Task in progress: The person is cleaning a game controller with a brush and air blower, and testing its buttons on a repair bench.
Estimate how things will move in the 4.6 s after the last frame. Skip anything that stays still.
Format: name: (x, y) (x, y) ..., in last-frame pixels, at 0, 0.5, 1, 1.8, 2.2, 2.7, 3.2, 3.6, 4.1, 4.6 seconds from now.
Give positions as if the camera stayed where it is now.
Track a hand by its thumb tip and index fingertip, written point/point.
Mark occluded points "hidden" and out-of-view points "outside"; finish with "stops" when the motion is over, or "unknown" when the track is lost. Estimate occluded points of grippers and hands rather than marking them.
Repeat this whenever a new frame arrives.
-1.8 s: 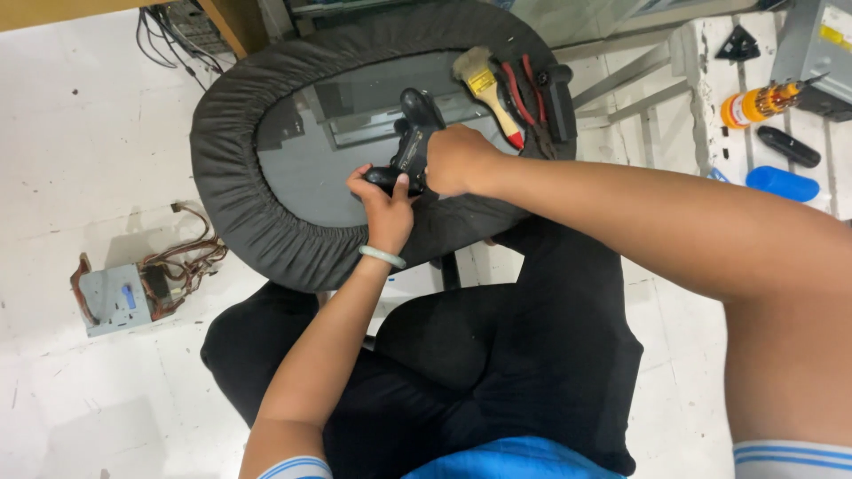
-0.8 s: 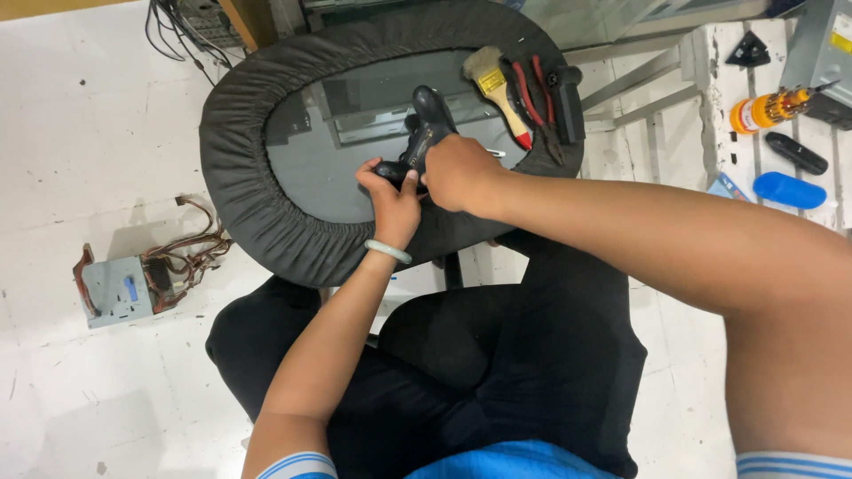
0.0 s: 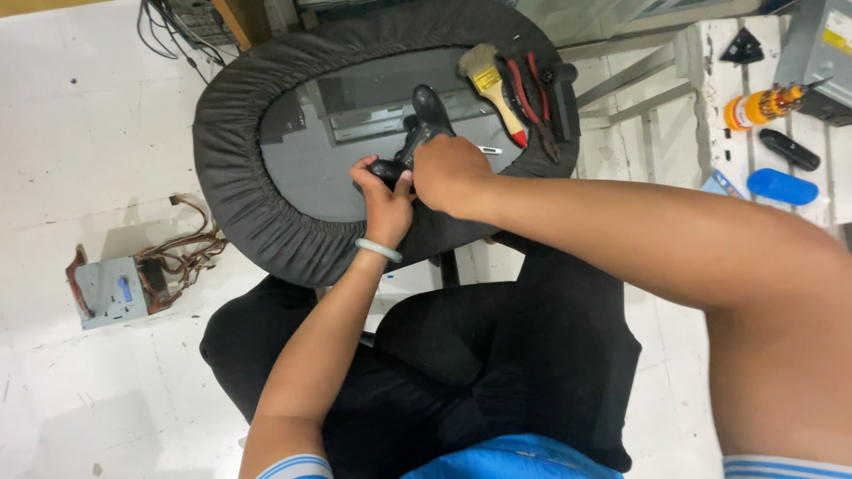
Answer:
small red-capped screwdriver: hidden (445, 150) (460, 104) (457, 115) (455, 113) (454, 116) (455, 113) (458, 109) stops
left hand: (406, 173)/(377, 160) (395, 161)/(366, 154) (412, 167)/(409, 178) (357, 137)/(366, 119) (408, 153)/(354, 105) (407, 151)/(375, 101) (404, 146)/(369, 101) (384, 135)/(384, 107) (384, 138)/(384, 107) (391, 138)/(387, 112)
right hand: (427, 164)/(437, 187) (470, 164)/(475, 167) (468, 90)/(435, 105) (434, 141)/(431, 103) (425, 156)/(427, 94) (425, 162)/(423, 105) (431, 158)/(429, 104) (441, 123)/(434, 104) stops

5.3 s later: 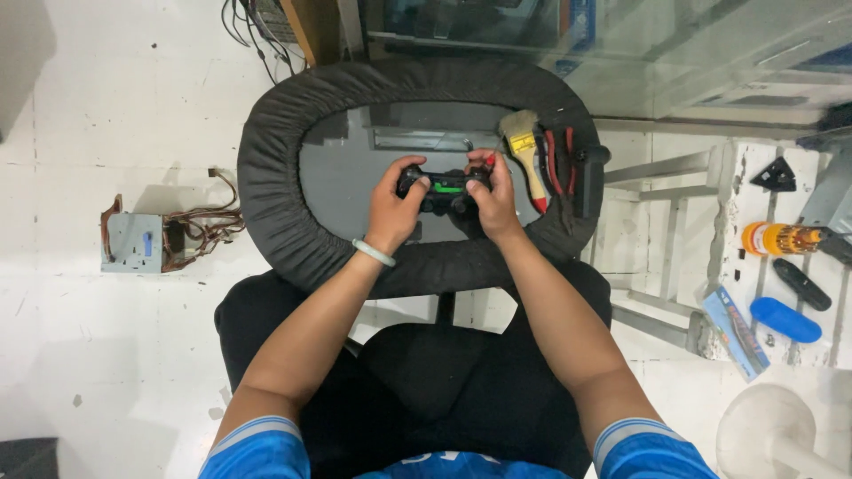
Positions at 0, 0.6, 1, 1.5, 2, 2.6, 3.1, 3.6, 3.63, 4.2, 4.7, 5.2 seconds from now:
black game controller: (445, 190) (442, 192) (437, 187) (441, 185) (443, 183) (353, 119) (393, 138) (411, 149) (412, 148) (413, 162) stops
paintbrush with red-tipped wooden handle: (524, 154) (524, 154) (524, 154) (524, 154) (524, 154) (524, 154) (519, 153) (500, 145) (496, 146) (462, 182) (450, 183) (462, 180)
small red-capped screwdriver: (490, 160) (504, 154) (510, 156) (520, 153) (544, 149) (518, 153) (470, 180) stops
left hand: (424, 180)/(423, 159) (424, 179)/(422, 162) (409, 169)/(413, 154) (382, 165)/(411, 160) (413, 176)/(414, 142) (309, 121)/(322, 111) (338, 139)/(345, 120) (367, 147)/(368, 125) (368, 148)/(370, 125) (376, 159)/(385, 138) (369, 159)/(382, 138) (369, 162)/(381, 142)
right hand: (467, 180)/(471, 156) (465, 181)/(469, 163) (466, 172)/(465, 160) (493, 161)/(476, 162) (488, 161)/(465, 148) (489, 169)/(486, 149) (522, 178)/(537, 155) (514, 172)/(501, 145) (501, 177)/(496, 148) (453, 197)/(456, 184) (452, 208)/(450, 189) (461, 194)/(454, 186)

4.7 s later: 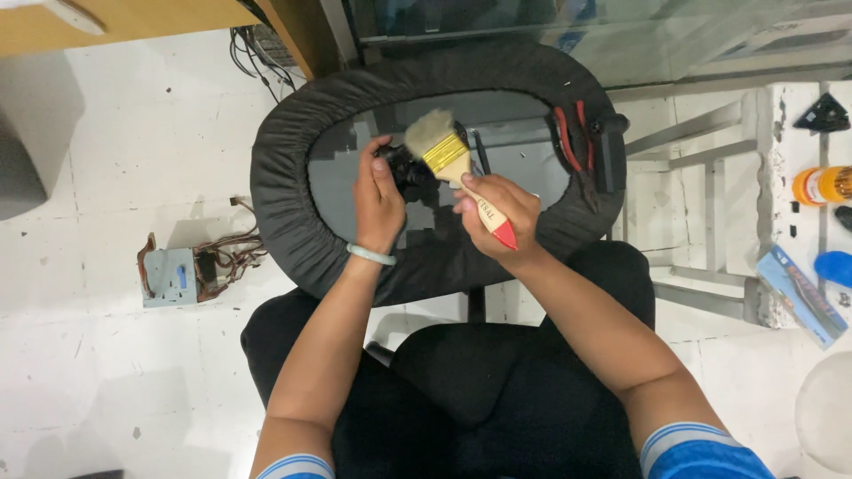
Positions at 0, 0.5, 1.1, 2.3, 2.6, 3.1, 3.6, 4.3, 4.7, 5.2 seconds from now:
black game controller: (415, 161) (418, 160) (428, 154) (404, 139) (399, 143) (402, 141) (449, 149) (446, 194) (446, 200) (435, 203)
paintbrush with red-tipped wooden handle: (457, 172) (470, 167) (447, 187) (436, 201) (449, 175) (440, 194) (543, 126) (484, 147) (482, 152) (515, 139)
left hand: (374, 162)/(385, 139) (375, 164)/(384, 143) (375, 161)/(384, 140) (343, 149)/(368, 134) (351, 152)/(387, 157) (358, 159)/(388, 166) (410, 168)/(441, 166) (432, 190)/(431, 169) (427, 196)/(432, 182) (399, 166)/(414, 170)
right hand: (463, 198)/(458, 179) (471, 183)/(463, 175) (457, 205)/(442, 202) (449, 222)/(435, 214) (451, 206)/(444, 192) (442, 213)/(430, 203) (531, 130)/(525, 121) (433, 208)/(455, 169) (439, 195)/(455, 185) (501, 157)/(497, 143)

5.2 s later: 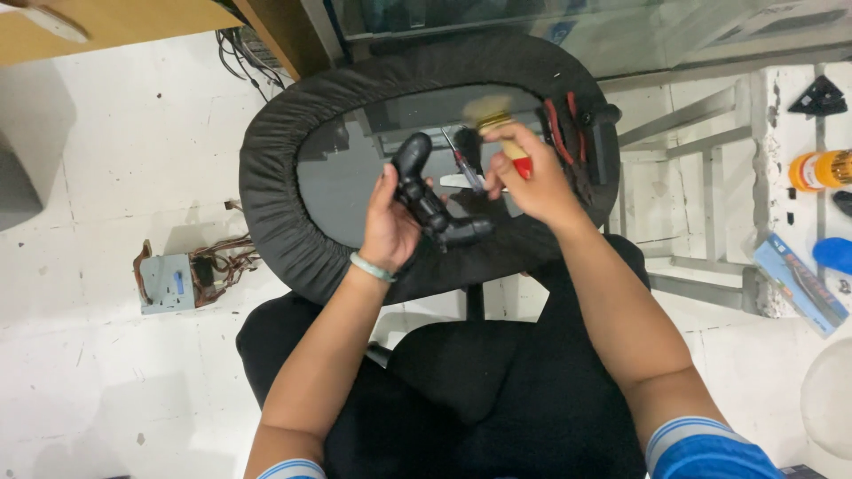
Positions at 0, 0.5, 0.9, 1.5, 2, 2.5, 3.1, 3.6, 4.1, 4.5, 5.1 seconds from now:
black game controller: (426, 202) (402, 192) (412, 173) (426, 178) (435, 184) (430, 187) (430, 161) (447, 153) (430, 172) (432, 179) (436, 188)
left hand: (389, 165)/(404, 169) (348, 164)/(371, 155) (370, 164)/(363, 150) (405, 194)/(385, 152) (421, 200)/(400, 175) (433, 211)/(393, 175) (426, 194)/(414, 200) (412, 225)/(370, 133) (417, 198)/(403, 152) (422, 201)/(408, 158) (416, 209)/(414, 171)
right hand: (490, 153)/(487, 139) (509, 199)/(486, 159) (459, 194)/(454, 160) (452, 188)/(464, 153) (468, 177)/(477, 152) (440, 209)/(474, 157) (468, 177)/(467, 144) (504, 134)/(481, 146) (472, 178)/(460, 143) (455, 181)/(457, 157) (458, 183)/(461, 152)

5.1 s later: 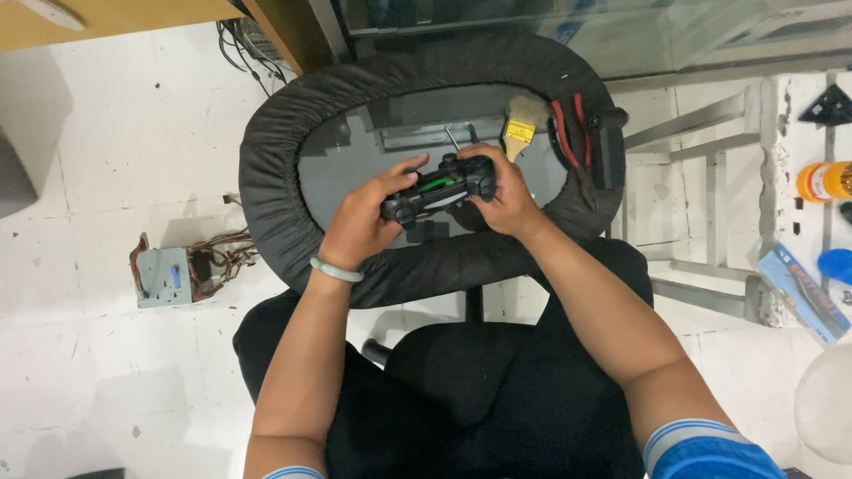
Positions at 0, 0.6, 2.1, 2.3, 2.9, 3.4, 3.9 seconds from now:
black game controller: (439, 190) (435, 184) (433, 176) (436, 154) (443, 171) (437, 182) (444, 182)
left hand: (418, 211)/(418, 173) (382, 175)/(405, 155) (412, 186)/(390, 160) (427, 184)/(407, 168) (391, 167)/(368, 138) (372, 175)/(396, 161) (380, 179)/(388, 141)
right hand: (462, 186)/(465, 154) (454, 176)/(464, 150) (456, 183)/(476, 148) (475, 159)/(497, 122) (494, 153)/(482, 146) (491, 151)/(479, 148) (511, 158)/(495, 130)

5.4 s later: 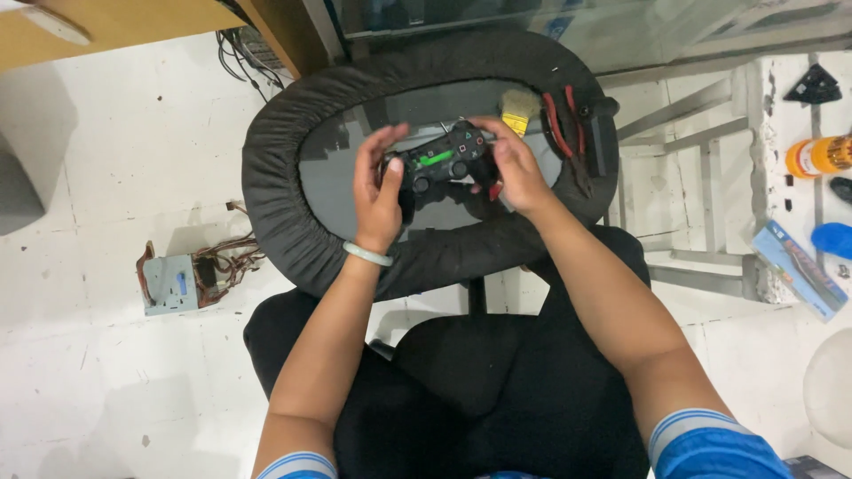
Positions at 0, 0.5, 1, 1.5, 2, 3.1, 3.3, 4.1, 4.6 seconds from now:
black game controller: (438, 162) (418, 181) (379, 165) (383, 181) (397, 183) (422, 205) (411, 200) (421, 215) (422, 214)
paintbrush with red-tipped wooden handle: (514, 125) (514, 125) (514, 125) (514, 125) (516, 121) (553, 115) stops
small red-capped screwdriver: (445, 129) (445, 129) (445, 129) (454, 182) (452, 135) stops
flat silver pry tool: (473, 161) (473, 161) (473, 161) (473, 161) (473, 161) (473, 161) (473, 161) (478, 158) (517, 131)
thin black tweezers: (476, 136) (476, 136) (476, 136) (476, 136) (476, 136) (492, 130) (517, 130) (513, 147) (543, 128)
left hand: (399, 159)/(390, 128) (359, 148)/(380, 139) (304, 142)/(333, 142) (321, 154)/(342, 156) (339, 162)/(357, 162) (370, 187)/(384, 189) (361, 186)/(374, 189) (371, 203)/(385, 205) (373, 204)/(386, 205)
right hand: (503, 137)/(475, 122) (477, 167)/(450, 142) (486, 177)/(483, 166) (475, 185)/(479, 180) (497, 147)/(518, 137) (485, 141)/(494, 135) (505, 138)/(516, 134) (495, 179)/(504, 171) (518, 159)/(528, 159)

